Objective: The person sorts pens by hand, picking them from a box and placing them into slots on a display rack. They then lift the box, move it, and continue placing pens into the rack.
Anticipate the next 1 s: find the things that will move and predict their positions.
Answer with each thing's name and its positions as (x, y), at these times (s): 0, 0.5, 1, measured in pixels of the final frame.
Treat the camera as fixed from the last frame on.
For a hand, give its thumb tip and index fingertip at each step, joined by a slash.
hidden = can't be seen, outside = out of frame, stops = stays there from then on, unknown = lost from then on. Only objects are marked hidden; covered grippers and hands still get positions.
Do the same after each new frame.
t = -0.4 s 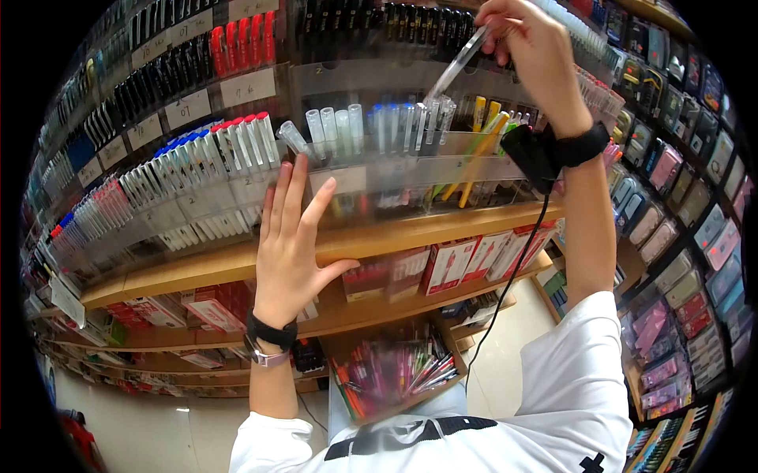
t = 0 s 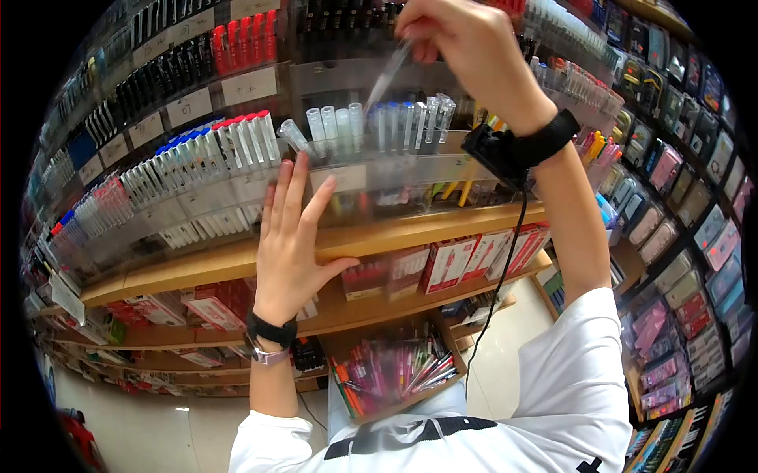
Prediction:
clear-capped white pen: (388, 74) (374, 78) (392, 46)
right hand: (414, 24)/(413, 26) (387, 34)/(379, 36) outside

